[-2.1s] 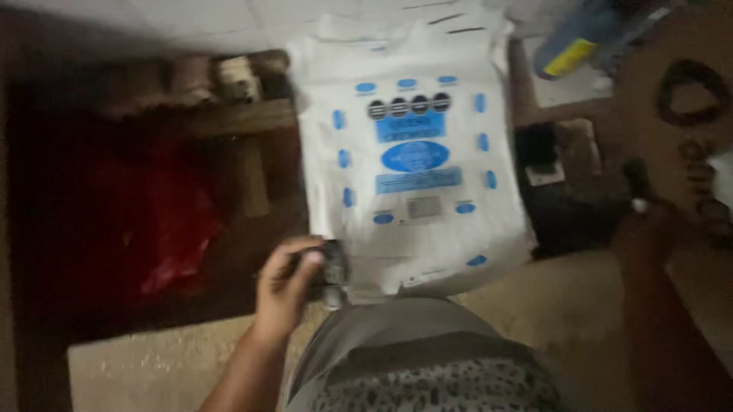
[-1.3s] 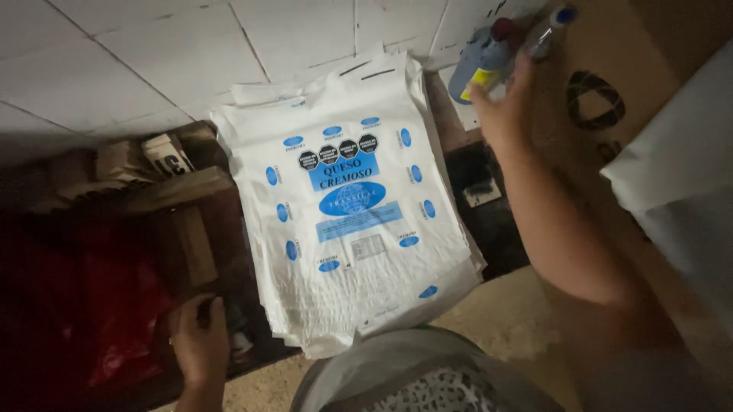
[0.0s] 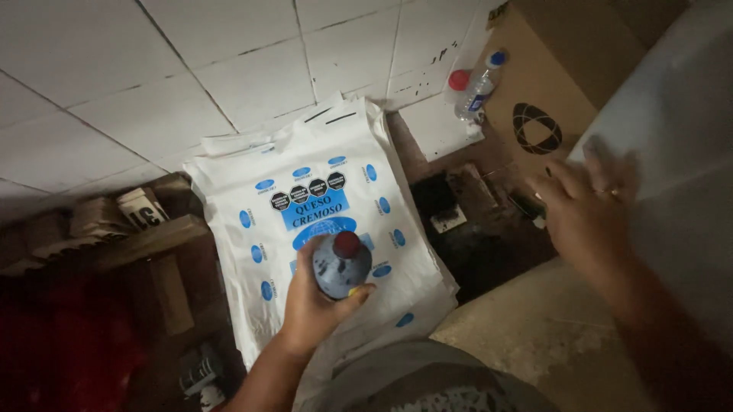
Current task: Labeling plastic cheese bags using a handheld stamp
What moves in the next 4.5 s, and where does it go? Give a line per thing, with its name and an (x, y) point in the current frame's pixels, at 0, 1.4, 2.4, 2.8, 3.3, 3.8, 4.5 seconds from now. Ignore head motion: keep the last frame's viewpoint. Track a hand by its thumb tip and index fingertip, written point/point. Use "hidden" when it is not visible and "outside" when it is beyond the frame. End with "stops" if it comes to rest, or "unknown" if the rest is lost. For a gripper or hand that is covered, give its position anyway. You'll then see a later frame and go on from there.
blue ink bottle with yellow label: (341, 265) (381, 248) (389, 272) (392, 245) (407, 223) (416, 215) (415, 215)
dark red bottle cap with applicator stick: (346, 244) (405, 223) (406, 248) (416, 232) (440, 204) (452, 193) (450, 193)
left hand: (370, 290)/(325, 237) (395, 282)/(370, 215) (388, 315)/(393, 242) (397, 286)/(381, 219) (412, 247)/(396, 190) (428, 235)/(412, 183) (433, 234)/(415, 186)
right hand: (558, 208)/(534, 185) (387, 223)/(401, 225) (383, 258)/(400, 237) (406, 250)/(413, 225) (434, 220)/(422, 192) (447, 200)/(454, 183) (460, 214)/(443, 181)

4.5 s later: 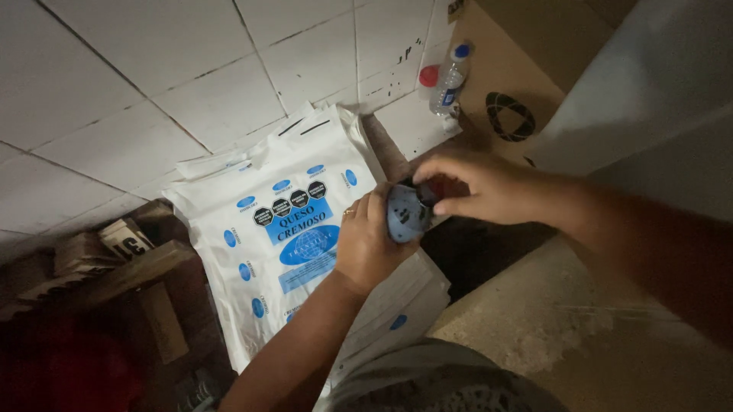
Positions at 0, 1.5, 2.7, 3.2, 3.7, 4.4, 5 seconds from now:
blue ink bottle with yellow label: (405, 213) (418, 210) stops
dark red bottle cap with applicator stick: (436, 188) (532, 159) (559, 150) (571, 138) (564, 157) (561, 166) (563, 165)
left hand: (417, 231)/(392, 186) (436, 238)/(401, 176) (440, 237)/(407, 174) (438, 235)/(403, 176) (437, 233)/(406, 173) (439, 238)/(400, 177) (441, 238)/(405, 179)
right hand: (437, 210)/(418, 178) (543, 179)/(513, 140) (566, 167)/(537, 134) (575, 154)/(551, 117) (571, 171)/(538, 135) (560, 176)/(538, 144) (564, 172)/(545, 149)

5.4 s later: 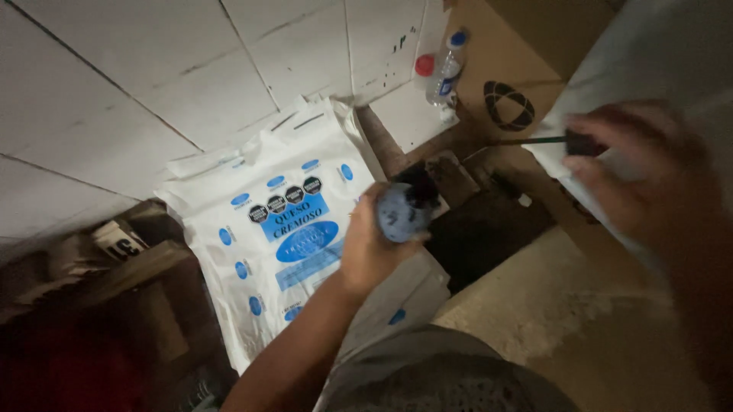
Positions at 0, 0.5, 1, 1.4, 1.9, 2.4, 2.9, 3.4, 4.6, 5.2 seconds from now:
blue ink bottle with yellow label: (402, 213) (292, 240) (284, 239) (293, 235) (301, 233) (310, 229) (319, 231) (351, 239) (372, 285) (401, 268)
dark red bottle cap with applicator stick: (582, 143) hidden hidden hidden hidden hidden hidden (508, 229) (430, 241) (435, 235)
left hand: (426, 239)/(388, 185) (329, 260)/(263, 242) (318, 258)/(251, 244) (327, 260)/(256, 244) (332, 263)/(262, 246) (341, 263)/(273, 241) (352, 266)/(283, 240) (391, 267)/(351, 225) (398, 273)/(384, 220) (396, 268)/(391, 216)
right hand: (569, 156)/(572, 124) (458, 189)/(451, 168) (450, 184)/(439, 166) (458, 179)/(447, 161) (460, 178)/(450, 160) (458, 189)/(448, 167) (461, 182)/(453, 162) (505, 247)/(505, 205) (418, 245)/(445, 243) (427, 246)/(434, 229)

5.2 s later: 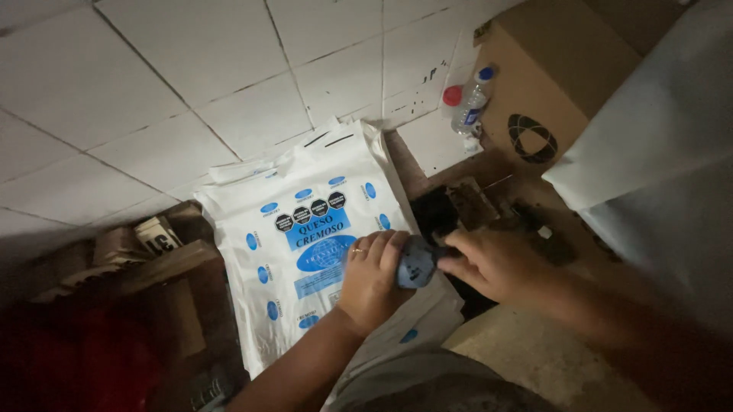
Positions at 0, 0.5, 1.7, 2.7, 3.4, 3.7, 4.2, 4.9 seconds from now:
metal date stamp with red knob: (208, 391) hidden hidden (389, 341) (469, 212) (446, 208) (438, 212) (407, 237)
blue ink bottle with yellow label: (412, 263) (424, 158) (432, 132) stops
dark red bottle cap with applicator stick: (449, 253) (428, 134) (442, 103) stops
left hand: (409, 284)/(407, 232) (447, 175)/(413, 131) (252, 334)/(233, 318) (380, 308)/(390, 307) (352, 351)/(339, 310) (354, 349)/(343, 310) (356, 349)/(344, 309) (386, 333)/(370, 288)
right hand: (441, 263)/(449, 248) (472, 249)/(475, 231) (492, 258)/(495, 242) (389, 370)/(384, 365) (479, 219)/(483, 193) (450, 210)/(464, 185) (443, 217)/(452, 194) (413, 228)/(426, 208)

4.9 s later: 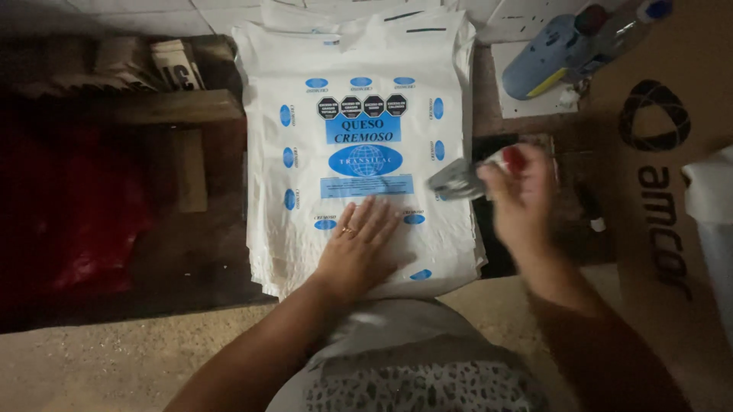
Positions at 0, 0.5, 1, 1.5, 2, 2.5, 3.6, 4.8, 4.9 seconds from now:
metal date stamp with red knob: (475, 175) (431, 172) (405, 187) (424, 172) (523, 185) (439, 221) (456, 195) (422, 214) (439, 198)
stack of white printed plastic cheese bags: (364, 158) (364, 158) (364, 158) (364, 158) (361, 164) (361, 168) (363, 169) (369, 179) (370, 171)
left hand: (399, 264)/(401, 214) (402, 266)/(397, 213) (402, 266)/(398, 214) (404, 268)/(397, 215) (365, 243)/(369, 229) (351, 214)/(351, 202) (369, 243)/(381, 232) (368, 259)/(371, 254) (369, 261)/(383, 245)
right hand: (483, 167)/(508, 150) (452, 148)/(459, 146) (395, 198)/(410, 171) (423, 179)/(442, 151) (560, 181)/(574, 166) (431, 232)/(450, 200) (491, 170)/(483, 163) (407, 223)/(423, 193) (427, 206)/(445, 177)

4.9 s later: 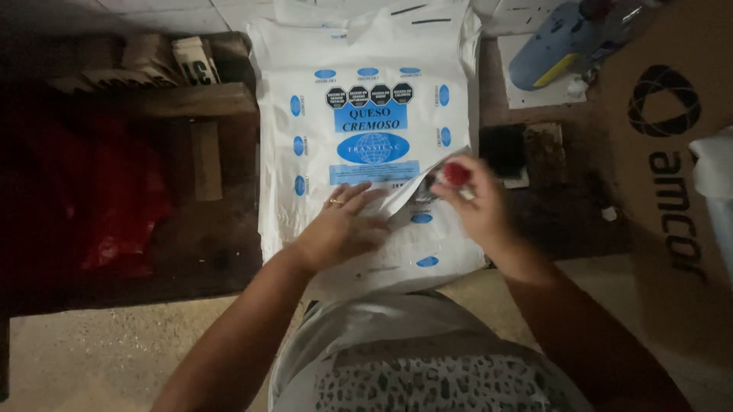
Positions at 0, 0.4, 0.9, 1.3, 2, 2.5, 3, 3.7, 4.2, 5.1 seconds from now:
metal date stamp with red knob: (442, 181) (509, 196) (429, 198) (464, 158) (423, 193) (479, 216) (439, 184) (422, 221) (548, 146) (539, 144)
left hand: (374, 245)/(388, 229) (377, 221)/(378, 217) (367, 218)/(368, 211) (376, 231)/(382, 219) (383, 237)/(387, 227) (378, 211)/(383, 207) (378, 252)/(385, 226) (367, 216)/(362, 210) (366, 224)/(376, 211) (371, 220)/(383, 219)
right hand: (431, 189)/(448, 160) (527, 196)/(550, 172) (419, 211)/(433, 184) (468, 159)/(489, 134) (410, 200)/(424, 175) (480, 220)/(499, 189) (436, 185)/(452, 158) (412, 231)/(425, 205) (568, 144)/(606, 126) (550, 136)/(577, 121)

